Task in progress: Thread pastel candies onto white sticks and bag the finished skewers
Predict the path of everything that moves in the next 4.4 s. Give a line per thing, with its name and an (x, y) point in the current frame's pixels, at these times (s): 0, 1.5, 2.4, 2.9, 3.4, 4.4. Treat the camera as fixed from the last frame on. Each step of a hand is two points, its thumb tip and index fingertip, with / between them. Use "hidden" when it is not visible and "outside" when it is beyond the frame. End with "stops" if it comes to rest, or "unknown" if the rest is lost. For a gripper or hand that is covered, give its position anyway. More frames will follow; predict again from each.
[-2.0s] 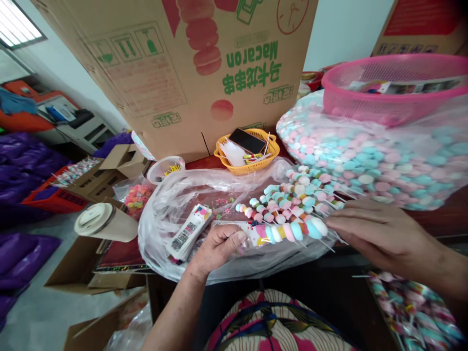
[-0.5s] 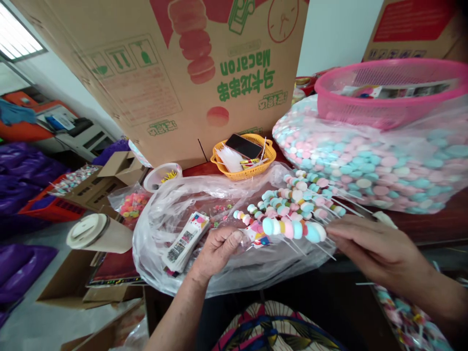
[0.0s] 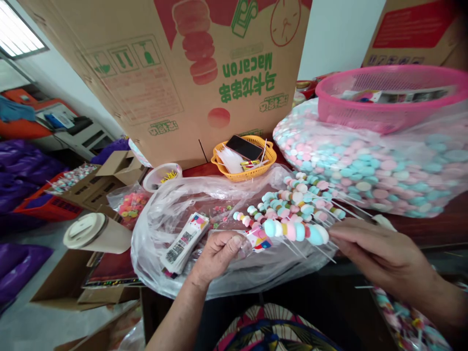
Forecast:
pastel candy skewer: (295, 232) (287, 249) (279, 242) (278, 252) (271, 242) (260, 247)
clear printed candy sleeve: (247, 240) (265, 256) (257, 256) (260, 255) (258, 247) (249, 251)
left hand: (242, 240)/(236, 260) (282, 287)/(271, 268) (274, 305)/(266, 281) (277, 283)/(268, 260) (268, 272)/(269, 233) (256, 280)/(258, 248)
right hand: (340, 239)/(328, 239) (322, 240)/(311, 249) (313, 237)/(299, 242) (306, 245)/(299, 254) unknown

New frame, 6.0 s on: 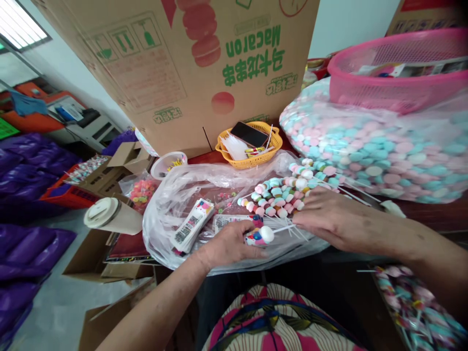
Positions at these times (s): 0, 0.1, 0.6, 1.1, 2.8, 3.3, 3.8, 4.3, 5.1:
pastel candy skewer: (260, 236) (257, 237) (256, 232) (258, 232) (224, 273) (212, 241) (202, 217) (189, 238) (188, 233)
clear printed candy sleeve: (254, 238) (253, 237) (251, 233) (255, 233) (224, 273) (211, 242) (201, 220) (189, 239) (188, 235)
clear bowl of gold twist ties: (170, 166) (170, 166) (170, 166) (170, 166) (170, 166) (170, 166) (165, 172) (206, 171) (218, 189)
clear printed candy sleeve: hidden hidden hidden hidden hidden (158, 170) (169, 170) (205, 167) (222, 197)
left hand: (269, 258)/(265, 243) (268, 251)/(264, 239) (246, 246)/(253, 227) (267, 252)/(265, 235) (246, 253)/(243, 264) (229, 250)/(230, 248) (201, 225)/(206, 232) (184, 218)/(193, 225) (183, 219)/(191, 225)
right hand: (300, 225)/(309, 237) (295, 233)/(303, 244) unknown

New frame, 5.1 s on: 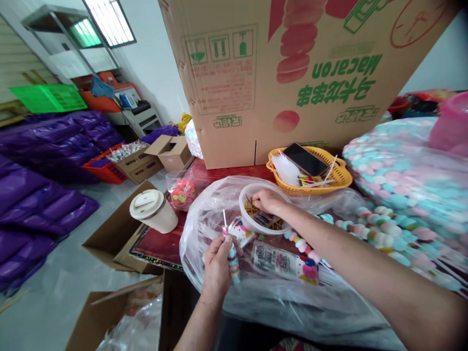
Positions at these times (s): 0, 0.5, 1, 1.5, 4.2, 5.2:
pastel candy skewer: (232, 255) (250, 269) (298, 280) (319, 320) outside hidden
clear printed candy sleeve: (233, 258) (251, 272) (299, 284) (319, 320) outside hidden
clear printed candy sleeve: (263, 218) (269, 213) (270, 208) stops
gold twist tie: hidden hidden (304, 250) (310, 269) hidden hidden
clear printed candy sleeve: (285, 263) (285, 263) (285, 263) (285, 263) (328, 270) (299, 262)
left hand: (230, 237)/(234, 245) (248, 244)/(253, 254) (303, 250)/(302, 255) (322, 285)/(327, 299) (362, 291)/(351, 286) (311, 274)/(305, 282)
right hand: (253, 204)/(254, 209) (273, 192)/(274, 192) (320, 260)/(314, 271) (332, 283)/(305, 247) outside (372, 265)/(368, 273)

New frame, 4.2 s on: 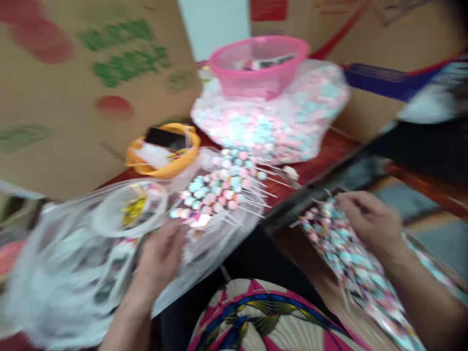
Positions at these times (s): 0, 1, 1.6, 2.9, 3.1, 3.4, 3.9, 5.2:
pastel candy skewer: hidden (198, 198) (207, 216) (206, 234) (208, 240) (211, 240) (201, 248) (191, 241)
clear printed candy sleeve: (192, 230) (160, 243) (158, 252) (181, 253) (189, 250) (194, 249) (185, 258) (173, 250)
left hand: (185, 238)/(188, 236) (158, 253)/(167, 259) (148, 267)/(162, 263) (192, 272)/(193, 251) (210, 263)/(206, 247) (209, 266)/(205, 216) (192, 268)/(188, 257) (179, 256)/(178, 235)
right hand: (333, 197)/(330, 199) (216, 204)/(222, 209) (242, 208)/(223, 210) (236, 213)/(230, 218) unknown

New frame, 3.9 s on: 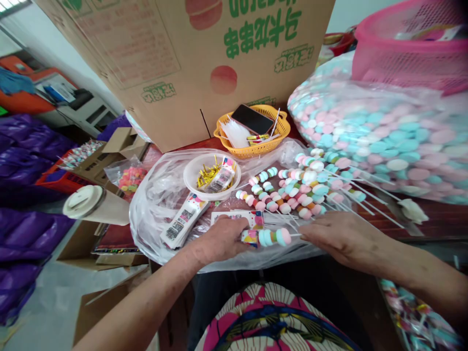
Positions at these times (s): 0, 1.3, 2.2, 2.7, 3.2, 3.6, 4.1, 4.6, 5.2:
pastel candy skewer: (269, 237) (270, 227) (271, 230) (273, 231) (276, 228) (275, 232) (273, 233) (271, 229) (268, 232)
clear printed candy sleeve: (249, 237) (247, 226) (255, 234) (258, 230) (255, 226) (256, 225) (262, 234) (246, 227) (246, 232)
left hand: (254, 250)/(250, 237) (251, 234)/(251, 213) (272, 260)/(261, 238) (265, 237)/(259, 230) (264, 235)/(251, 220) (264, 231)/(256, 216) (277, 249)/(269, 226) (248, 250)/(253, 238) (253, 249)/(254, 235)
right hand: (309, 235)/(305, 244) (313, 230)/(324, 244) (306, 227)/(304, 236) (306, 231)/(309, 243) (312, 232)/(321, 244) (311, 240)/(323, 255) (304, 235)/(308, 245) (319, 224)/(306, 233) (312, 226)/(297, 229)

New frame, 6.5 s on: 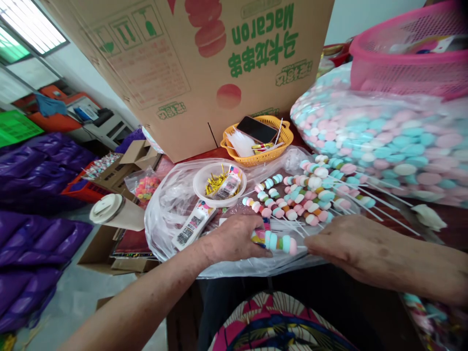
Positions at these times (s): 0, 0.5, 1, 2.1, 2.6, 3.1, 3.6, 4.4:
pastel candy skewer: (278, 243) (271, 233) (274, 237) (276, 239) (273, 229) (276, 238) (274, 236) (270, 236)
clear printed candy sleeve: (258, 237) (259, 234) (252, 238) (257, 234) (260, 232) (255, 248) (261, 246) (256, 245)
left hand: (268, 255)/(263, 241) (271, 265)/(277, 223) (259, 262)/(254, 250) (275, 257)/(267, 232) (282, 259)/(281, 226) (262, 272)/(261, 260) (268, 270)/(261, 258) (267, 270)/(277, 238)
right hand: (324, 245)/(325, 261) (304, 232)/(309, 242) (316, 227)/(302, 231) (316, 245)/(320, 257) (302, 226)/(305, 236) (306, 230)/(315, 242) (307, 221)/(308, 230) (299, 222)/(297, 231)

